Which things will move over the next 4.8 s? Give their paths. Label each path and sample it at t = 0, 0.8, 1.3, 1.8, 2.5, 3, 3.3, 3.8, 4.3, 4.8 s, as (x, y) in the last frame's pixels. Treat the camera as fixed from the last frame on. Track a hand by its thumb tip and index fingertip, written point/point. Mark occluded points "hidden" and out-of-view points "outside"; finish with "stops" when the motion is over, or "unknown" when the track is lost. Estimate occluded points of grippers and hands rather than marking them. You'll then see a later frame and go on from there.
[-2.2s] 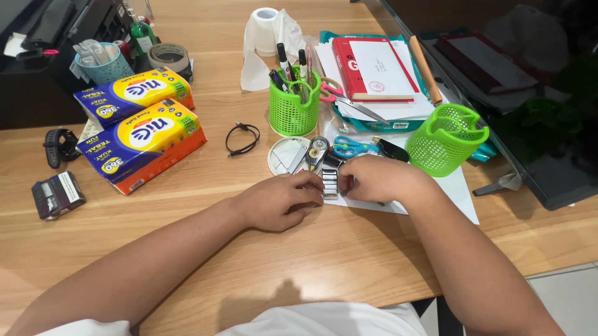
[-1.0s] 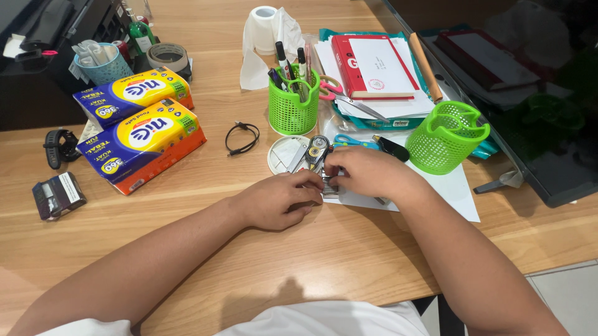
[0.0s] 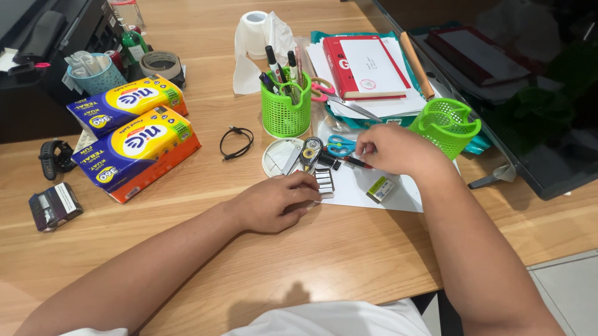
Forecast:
silver staple strips: (323, 181) (323, 181) (323, 184) (324, 183) (323, 178) (324, 180) (318, 187) (321, 193) stops
small green and white staple box: (380, 189) (380, 189) (380, 189) (380, 189) hidden hidden hidden (375, 194) (349, 190) (340, 188)
left hand: (305, 211)/(319, 200) (305, 211)/(321, 200) (305, 211)/(320, 200) (305, 211)/(319, 199) (302, 212)/(321, 192) (304, 210)/(319, 190) (309, 208)/(317, 189) (310, 203)/(314, 187) (309, 203)/(311, 192) (310, 203)/(313, 193)
right hand: (366, 158)/(359, 159) (349, 169)/(347, 169) (331, 187)/(328, 187) (343, 180)/(336, 176) (334, 190)/(327, 170) (329, 192)/(321, 171) (326, 195)/(321, 177) (385, 196)/(371, 181) (357, 197)/(349, 184) (346, 196)/(339, 183)

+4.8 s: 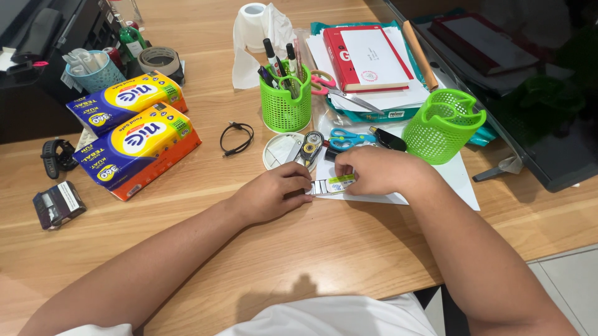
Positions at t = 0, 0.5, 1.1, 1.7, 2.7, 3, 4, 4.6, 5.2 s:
small green and white staple box: (341, 183) (327, 187) (323, 185) (362, 139) (344, 174) stops
black correction tape dispenser: (311, 147) (311, 147) (311, 147) (311, 147) (318, 150) (320, 152) (302, 172) (302, 163) (302, 162)
left hand: (311, 198)/(313, 188) (311, 200)/(314, 188) (311, 196)/(313, 186) (289, 168)/(292, 153) (295, 174)/(300, 156) (295, 175)/(298, 164) (306, 180)/(310, 156) (297, 171)/(306, 158) (301, 177)/(308, 152)
right hand: (347, 191)/(341, 178) (338, 194)/(330, 179) (332, 192)/(324, 178) (370, 161)/(368, 145) (331, 168)/(327, 151) (320, 174)/(312, 152) (321, 158)/(315, 158) (359, 119)/(348, 113) (345, 141)/(336, 131)

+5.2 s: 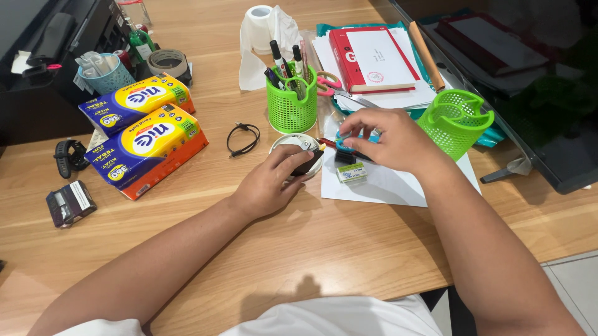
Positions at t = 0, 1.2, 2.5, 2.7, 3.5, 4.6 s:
black correction tape dispenser: (307, 162) (306, 164) (330, 138) (334, 136) (332, 175) (330, 183)
left hand: (306, 177)/(314, 152) (297, 175)/(317, 166) (297, 164)/(293, 142) (296, 168)/(293, 151) (295, 168)/(301, 159) (305, 168)/(305, 155)
right hand: (350, 142)/(341, 131) (333, 154)/(330, 151) (336, 144)/(333, 107) (342, 143)/(337, 106) (334, 173)/(331, 152) (324, 162)/(318, 151)

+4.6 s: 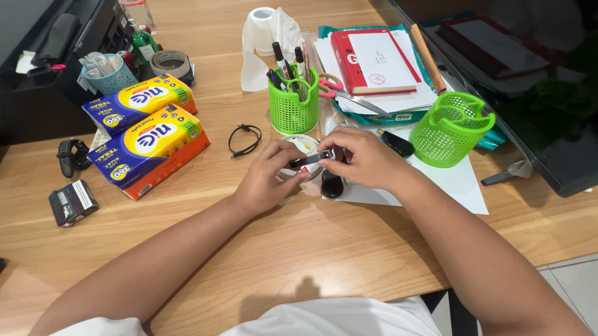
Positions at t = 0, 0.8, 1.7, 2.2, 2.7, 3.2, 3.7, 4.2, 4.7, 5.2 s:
black and silver nail clipper: (312, 160) (311, 162) (312, 159) (320, 147) (315, 145) (313, 142) (307, 154) (310, 154) (309, 161) (317, 166)
left hand: (307, 169)/(306, 155) (308, 178)/(306, 169) (303, 172)/(304, 167) (294, 159)/(296, 157) (297, 162)/(299, 135) (288, 158)/(293, 134) (300, 165)/(301, 154) (294, 159)/(297, 155) (300, 168)/(306, 171) (314, 183)/(315, 170)
right hand: (325, 162)/(320, 152) (313, 166)/(307, 155) (315, 160)/(312, 127) (329, 151)/(319, 125) (338, 140)/(322, 138) (332, 145)/(320, 138) (334, 142)/(325, 140) (329, 149)/(320, 146) (319, 162)/(311, 152) (321, 162)/(316, 152)

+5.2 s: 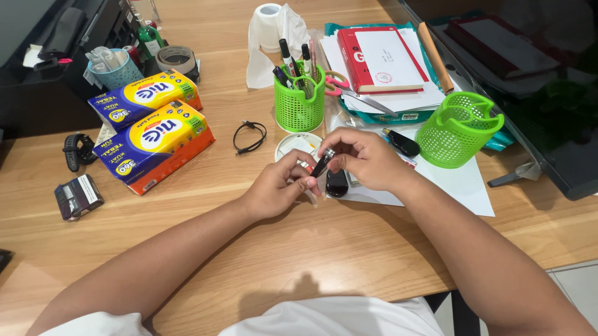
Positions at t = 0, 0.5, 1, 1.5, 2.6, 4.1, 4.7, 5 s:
black and silver nail clipper: (321, 164) (321, 154) (323, 159) (321, 158) (322, 153) (336, 146) (329, 150) (320, 148)
left hand: (318, 181)/(319, 169) (314, 174)/(308, 147) (314, 172)/(304, 148) (312, 170)/(305, 153) (312, 174)/(313, 157) (306, 163)/(305, 159) (292, 154)/(291, 145) (292, 150)/(273, 124)
right hand: (326, 161)/(320, 150) (330, 153)/(324, 142) (323, 167)/(319, 143) (324, 164)/(319, 145) (331, 144)/(326, 139) (350, 129)/(346, 125) (338, 138)/(332, 142) (335, 136)/(330, 136)

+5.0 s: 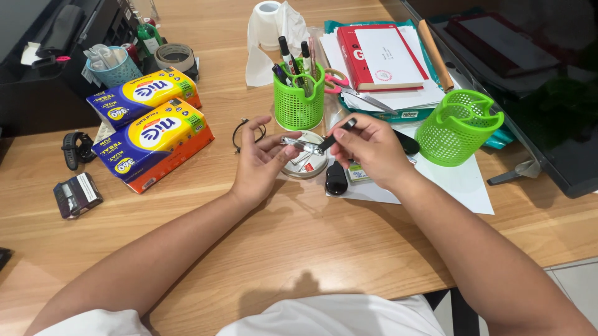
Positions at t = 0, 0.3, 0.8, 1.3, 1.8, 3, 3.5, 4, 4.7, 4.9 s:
black and silver nail clipper: (320, 146) (304, 138) (305, 161) (314, 163) (313, 169) (316, 167) (332, 140) (334, 144) (332, 149) (331, 151)
left hand: (292, 148)/(273, 122) (286, 144)/(278, 127) (301, 158)/(308, 155) (304, 163)/(316, 168) (307, 175)/(314, 177) (313, 181)/(319, 175) (294, 157)/(300, 144) (299, 163)/(305, 160) (295, 164)/(302, 151) (292, 159)/(298, 147)
right hand: (335, 134)/(330, 134) (326, 144)/(319, 139) (320, 161)/(316, 155) (321, 163)/(324, 148) (317, 171)/(321, 153) (320, 171)/(322, 154) (337, 139)/(343, 129) (343, 139)/(343, 129) (344, 141)/(339, 130) (340, 146)/(333, 129)

